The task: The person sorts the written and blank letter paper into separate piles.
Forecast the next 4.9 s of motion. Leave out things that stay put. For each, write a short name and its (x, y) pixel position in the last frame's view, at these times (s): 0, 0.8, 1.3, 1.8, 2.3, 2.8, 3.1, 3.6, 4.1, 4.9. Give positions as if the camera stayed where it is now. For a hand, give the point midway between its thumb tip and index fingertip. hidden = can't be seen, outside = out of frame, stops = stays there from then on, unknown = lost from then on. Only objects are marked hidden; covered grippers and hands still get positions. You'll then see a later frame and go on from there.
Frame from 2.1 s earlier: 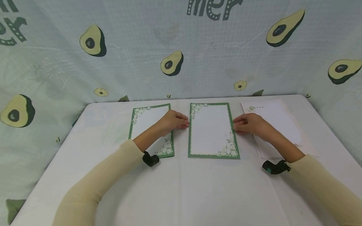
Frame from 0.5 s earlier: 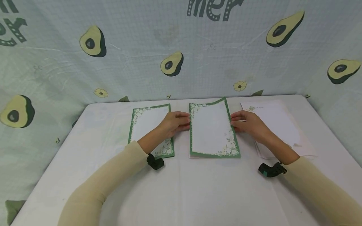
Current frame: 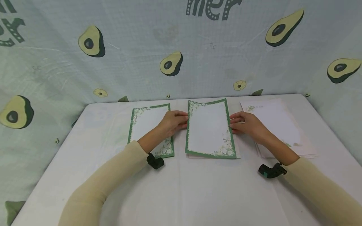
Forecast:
green-bordered letter paper: (209, 129) (210, 129) (208, 127) (206, 122) (202, 119) (196, 118) (193, 117) (187, 118) (181, 125) (159, 129)
left hand: (186, 117) (186, 118) (185, 117) (181, 113) (176, 111) (170, 112) (166, 112) (161, 112) (155, 118) (135, 122)
right hand: (228, 122) (226, 122) (227, 120) (224, 116) (221, 113) (216, 113) (212, 113) (207, 113) (199, 118) (177, 120)

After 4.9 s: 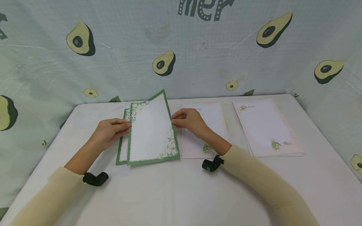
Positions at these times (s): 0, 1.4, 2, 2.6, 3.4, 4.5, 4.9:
green-bordered letter paper: (152, 130) (143, 131) stops
left hand: (127, 123) (122, 124) (121, 125) (122, 124) (138, 122) (158, 127) (165, 125)
right hand: (170, 121) (160, 123) (161, 125) (166, 122) (190, 119) (213, 121) (222, 121)

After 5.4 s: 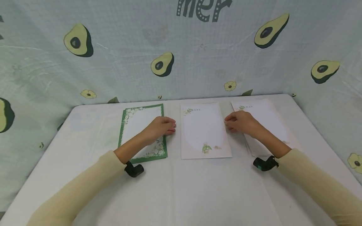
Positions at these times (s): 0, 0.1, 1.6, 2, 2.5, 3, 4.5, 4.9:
pale pink letter paper: (205, 129) (205, 129) (206, 130) (205, 131) (204, 131) (205, 128) (219, 121) (225, 120)
left hand: (172, 123) (174, 123) (181, 122) (180, 124) (180, 123) (181, 119) (192, 113) (198, 111)
right hand: (223, 122) (223, 122) (221, 120) (220, 122) (219, 123) (221, 120) (237, 114) (245, 112)

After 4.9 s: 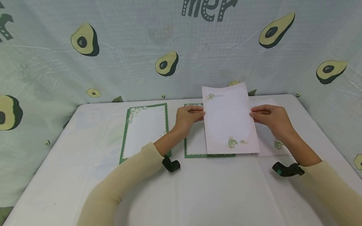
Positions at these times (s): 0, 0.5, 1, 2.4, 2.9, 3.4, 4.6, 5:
pale pink letter paper: (228, 119) (240, 118) (255, 114) (273, 124) (270, 125) stops
left hand: (202, 111) (213, 111) (224, 108) (245, 117) (241, 118) (241, 119) (237, 117) (222, 114)
right hand: (249, 112) (259, 111) (273, 107) (290, 115) (286, 117) (285, 120) (286, 112) (271, 111)

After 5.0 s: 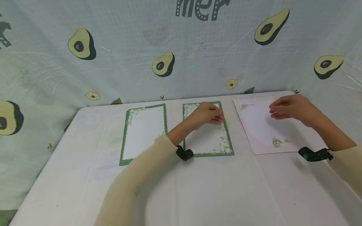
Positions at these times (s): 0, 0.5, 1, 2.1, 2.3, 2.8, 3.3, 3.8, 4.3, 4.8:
left hand: (220, 113) (195, 111) (181, 114) (178, 118) (179, 118) (179, 119) (181, 118) (183, 120) (183, 126) (182, 123)
right hand: (269, 109) (250, 112) (233, 118) (225, 121) stops

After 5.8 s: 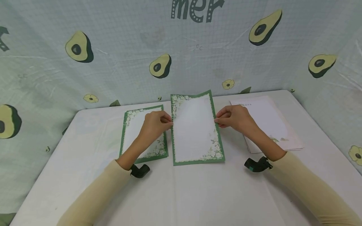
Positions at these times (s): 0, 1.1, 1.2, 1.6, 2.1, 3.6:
green-bordered letter paper: (195, 128) (176, 115) (175, 115) (169, 114) (161, 115) (143, 130)
left hand: (170, 123) (149, 111) (148, 110) (142, 110) (134, 110) (120, 125)
right hand: (214, 120) (197, 110) (195, 110) (190, 108) (182, 108) (160, 122)

